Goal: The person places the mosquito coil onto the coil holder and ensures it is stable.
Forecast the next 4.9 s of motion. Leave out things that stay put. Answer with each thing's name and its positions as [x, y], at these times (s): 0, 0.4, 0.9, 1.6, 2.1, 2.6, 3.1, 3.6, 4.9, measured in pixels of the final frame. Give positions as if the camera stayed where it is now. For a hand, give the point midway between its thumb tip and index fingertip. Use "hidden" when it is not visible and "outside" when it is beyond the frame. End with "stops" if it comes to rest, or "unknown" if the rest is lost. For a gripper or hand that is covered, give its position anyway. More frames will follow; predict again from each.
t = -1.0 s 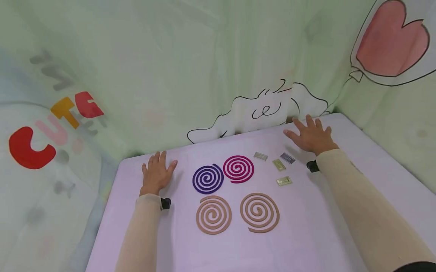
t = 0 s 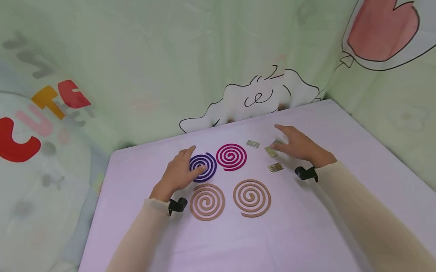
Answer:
tan spiral mosquito coil: [252, 198] [252, 198] [252, 198] [252, 198] [252, 198] [252, 198] [252, 198] [250, 202] [250, 210]
shiny metal coil holder: [275, 167] [275, 167] [275, 167] [275, 167] [274, 167] [274, 166] [273, 166] [272, 167] [258, 176]
left hand: [209, 156] [217, 164] [232, 174] [250, 183] [262, 189] [265, 193] [264, 195] [261, 193] [255, 194]
right hand: [283, 135] [280, 143] [282, 152] [282, 162] [283, 165] [283, 167] [283, 168] [282, 169] [270, 172]

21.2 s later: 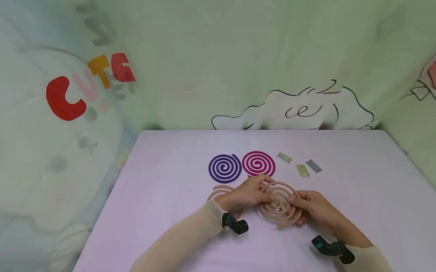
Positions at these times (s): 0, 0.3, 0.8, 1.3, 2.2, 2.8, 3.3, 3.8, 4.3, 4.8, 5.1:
tan spiral mosquito coil: [280, 203] [278, 206] [276, 205] [275, 205] [278, 203] [280, 205] [280, 205] [281, 205] [285, 207] [287, 208] [291, 210]

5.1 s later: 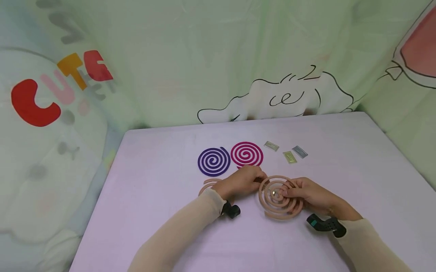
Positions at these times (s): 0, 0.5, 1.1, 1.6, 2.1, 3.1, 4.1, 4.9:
tan spiral mosquito coil: [280, 197] [276, 196] [273, 194] [271, 194] [272, 194] [270, 195] [278, 198] [273, 194]
left hand: [277, 186] [268, 191] [267, 182] [276, 185] [278, 184] [278, 186] stops
right hand: [291, 195] [286, 193] [283, 192] [282, 193] [283, 193] [282, 193] [289, 197] [285, 193]

